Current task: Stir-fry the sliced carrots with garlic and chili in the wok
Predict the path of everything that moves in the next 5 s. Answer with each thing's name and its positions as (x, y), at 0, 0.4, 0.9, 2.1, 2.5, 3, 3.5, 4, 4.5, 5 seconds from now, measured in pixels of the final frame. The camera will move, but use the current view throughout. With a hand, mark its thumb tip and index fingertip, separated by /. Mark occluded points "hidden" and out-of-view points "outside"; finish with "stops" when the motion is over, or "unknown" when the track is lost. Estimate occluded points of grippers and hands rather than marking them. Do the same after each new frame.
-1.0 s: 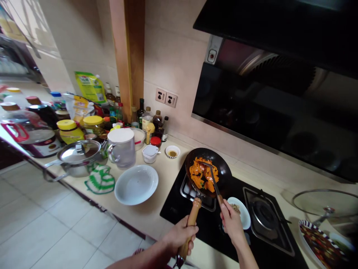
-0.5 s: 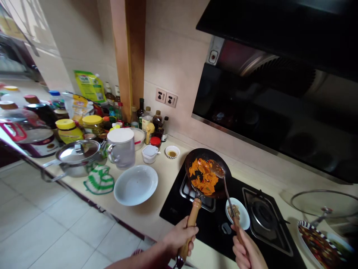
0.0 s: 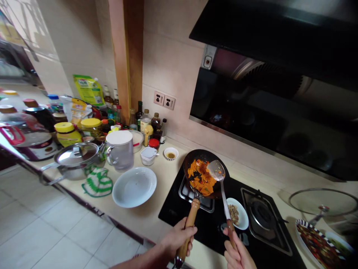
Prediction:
metal spatula with wooden handle: (224, 197) (226, 200) (226, 192) (215, 190) (215, 191) (213, 191) (213, 190) (212, 190) (211, 190) (210, 184)
right hand: (233, 229)/(223, 231) (232, 231)/(227, 226) (237, 217)/(236, 207) (221, 202)/(222, 197) (223, 205)/(223, 199) (222, 205)/(222, 200) (221, 203)/(220, 198) (221, 202)/(219, 197) (220, 200)/(218, 197) (215, 192)/(215, 194)

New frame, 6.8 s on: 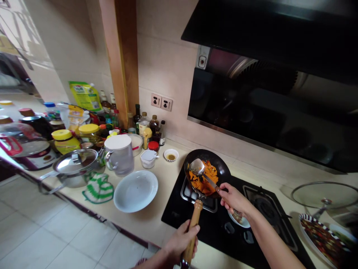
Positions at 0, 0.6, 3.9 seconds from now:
metal spatula with wooden handle: (211, 183) (211, 189) (236, 179)
left hand: (200, 223)/(195, 228) (200, 223)/(195, 228) (198, 210)/(192, 211)
right hand: (218, 189)/(219, 190) (221, 195)/(220, 194) (252, 191)/(246, 182)

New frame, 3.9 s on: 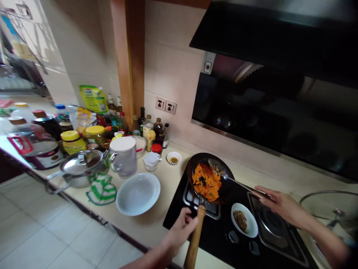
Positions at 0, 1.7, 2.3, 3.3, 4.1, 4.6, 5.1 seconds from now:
metal spatula with wooden handle: (241, 185) hidden (232, 192) (230, 172) (228, 195) (217, 191) (233, 197)
left hand: (201, 217)/(195, 217) (205, 232)/(198, 234) stops

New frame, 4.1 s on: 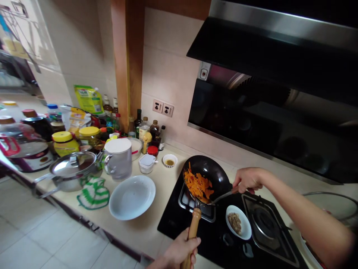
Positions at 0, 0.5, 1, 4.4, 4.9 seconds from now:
metal spatula with wooden handle: (223, 197) (211, 193) (227, 199) (214, 200) (220, 194)
right hand: (244, 191)/(235, 191) (231, 193)/(227, 195) (241, 217)/(240, 223) (228, 219)/(227, 214) (233, 217)/(231, 209)

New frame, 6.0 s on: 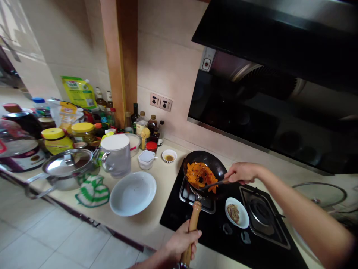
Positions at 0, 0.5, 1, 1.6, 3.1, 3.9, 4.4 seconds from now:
metal spatula with wooden handle: (214, 185) (225, 179) (234, 174) hidden (217, 188) (228, 195) (238, 195)
left hand: (204, 229)/(195, 230) (203, 229)/(195, 230) (204, 229)/(195, 230) (204, 230)/(196, 231) (204, 228)/(195, 230) (198, 216)/(194, 216) (213, 191)/(233, 207)

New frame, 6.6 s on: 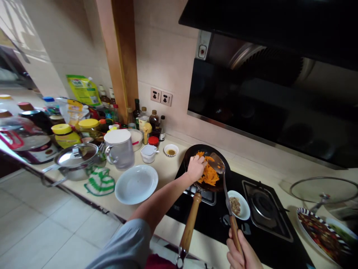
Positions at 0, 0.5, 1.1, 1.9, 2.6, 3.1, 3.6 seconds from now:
metal spatula with wooden handle: (226, 194) (220, 193) (210, 186) (214, 180) (209, 176) (209, 177) (217, 188)
left hand: (205, 166)/(208, 167) (183, 179)/(185, 183) (198, 217)/(194, 220) stops
right hand: (238, 230)/(227, 238) (229, 212)/(224, 222) (219, 209)/(220, 222) (219, 203)/(220, 200) (219, 193)/(220, 187) (218, 194)/(219, 188) (231, 210)/(229, 201)

